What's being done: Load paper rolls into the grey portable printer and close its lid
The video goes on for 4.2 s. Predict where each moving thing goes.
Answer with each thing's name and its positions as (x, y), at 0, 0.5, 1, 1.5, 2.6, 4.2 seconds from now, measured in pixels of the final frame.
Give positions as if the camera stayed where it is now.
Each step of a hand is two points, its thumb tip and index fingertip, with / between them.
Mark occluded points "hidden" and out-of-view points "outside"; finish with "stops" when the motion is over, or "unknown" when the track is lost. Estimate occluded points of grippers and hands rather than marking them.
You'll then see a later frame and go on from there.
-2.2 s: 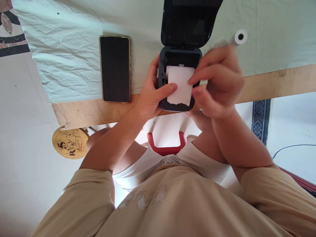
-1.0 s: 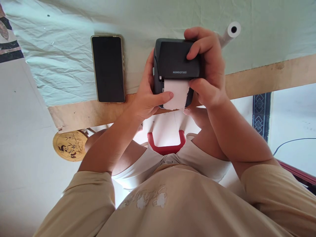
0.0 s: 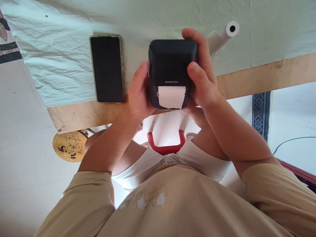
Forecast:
thin paper roll with wide black core: (171, 96) (168, 95) (173, 73) (179, 76) (208, 50) (198, 45)
left hand: (148, 61)/(172, 59) (148, 64)/(164, 63) (156, 63)/(168, 63) (166, 68)/(172, 61) (153, 60)/(174, 61) (158, 60)/(166, 60)
right hand: (193, 68)/(188, 31) (184, 92)/(194, 27) (221, 34)/(219, 45) (185, 79)/(181, 70) (197, 63)/(207, 35) unknown

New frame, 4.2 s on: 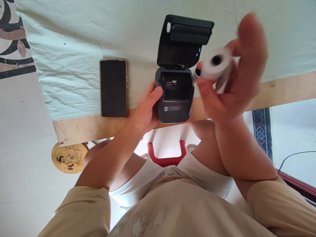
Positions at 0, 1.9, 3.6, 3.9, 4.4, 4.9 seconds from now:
grey portable printer: (175, 92) (176, 93) (168, 94) (169, 94) (167, 95) (166, 98)
thick paper roll with narrow core: hidden (175, 102) (171, 115) (171, 114) (167, 116) (168, 95)
left hand: (161, 84)/(168, 83) (174, 109)/(159, 73) (144, 85)/(160, 82) (144, 85)/(162, 81) (144, 85)/(158, 86) (151, 89)/(163, 84)

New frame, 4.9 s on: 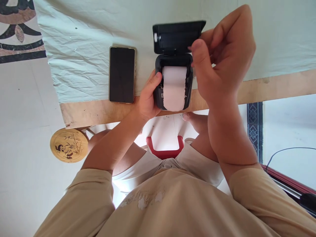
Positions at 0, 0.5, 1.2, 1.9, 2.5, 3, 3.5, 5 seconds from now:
grey portable printer: (173, 80) (177, 82) (178, 80) (178, 80) (179, 80) (177, 79) (177, 79) (182, 82)
thin paper roll with wide black core: (202, 64) (202, 64) (202, 64) (202, 64) (202, 64) (207, 61) (209, 60) (182, 87)
thick paper roll with narrow core: (174, 80) (180, 84) (248, 40) (226, 50) (229, 48) stops
left hand: (159, 73)/(170, 70) (171, 77)/(175, 68) (165, 70)/(175, 70) (166, 71)/(176, 70) (166, 71)/(175, 69) (163, 71)/(173, 70) (168, 72)/(174, 70) (181, 91)/(170, 63)
right hand: (202, 44)/(211, 56) (186, 83)/(180, 77) (252, 36)/(245, 43) (225, 62)/(226, 37) (219, 70)/(221, 46) (202, 73)/(210, 44) (191, 75)/(204, 39) (210, 62)/(221, 23)

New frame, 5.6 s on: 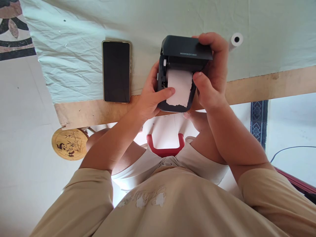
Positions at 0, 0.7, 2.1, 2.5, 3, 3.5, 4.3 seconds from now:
thin paper roll with wide black core: (179, 84) (177, 89) (176, 100) (177, 100) (177, 99) (179, 98) (178, 91)
left hand: (176, 86)/(168, 59) (177, 90)/(167, 61) (166, 78)/(174, 70) (169, 79)/(170, 68) (165, 77)/(171, 66) (156, 68)/(176, 69) (158, 65)/(176, 67)
right hand: (196, 81)/(200, 43) (188, 84)/(196, 48) unknown

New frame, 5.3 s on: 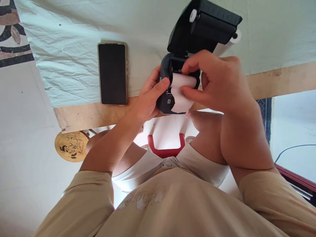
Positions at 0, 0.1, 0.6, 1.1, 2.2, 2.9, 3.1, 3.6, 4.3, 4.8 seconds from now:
grey portable printer: (178, 82) (177, 79) (174, 78) (172, 78) (173, 77) (173, 78) (173, 78) (175, 79) (174, 79) (171, 77)
thin paper roll with wide black core: (183, 84) (198, 70) (219, 49) (202, 52) stops
thick paper roll with narrow core: (231, 40) (231, 40) (231, 40) (231, 40) (229, 41) (225, 49) (220, 50) (208, 51) (176, 79) (172, 82)
left hand: (167, 75)/(174, 65) (166, 73)/(173, 66) (158, 71)/(170, 68) (152, 70)/(168, 69) (152, 71)/(166, 69) (155, 70)/(168, 70) (156, 70)/(169, 70) (167, 78)/(170, 68) (164, 76)/(169, 67) (171, 87)/(166, 66)
right hand: (187, 90)/(185, 76) (195, 85)/(200, 64) (206, 51)/(211, 59) (196, 61)/(198, 37) (230, 44)/(237, 23) (223, 42)/(218, 39) (226, 40)/(224, 31) (207, 68)/(228, 13) (183, 84)/(179, 88) (187, 77)/(192, 63)

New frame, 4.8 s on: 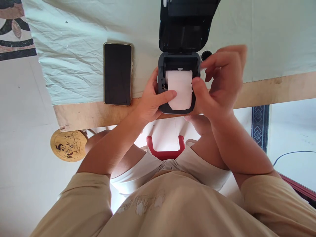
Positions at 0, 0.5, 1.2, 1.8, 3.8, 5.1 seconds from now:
thick paper roll with narrow core: (179, 86) (184, 91) (181, 102) (177, 106) (176, 101) hidden
left hand: (177, 90)/(173, 69) (181, 101)/(170, 55) (182, 101)/(163, 53) (170, 80)/(172, 62) (155, 66)/(179, 70) (165, 72)/(177, 74)
right hand: (196, 81)/(200, 68) (220, 62)/(220, 47) (195, 87)/(195, 70) (188, 96)/(197, 50) (192, 92)/(204, 46) unknown

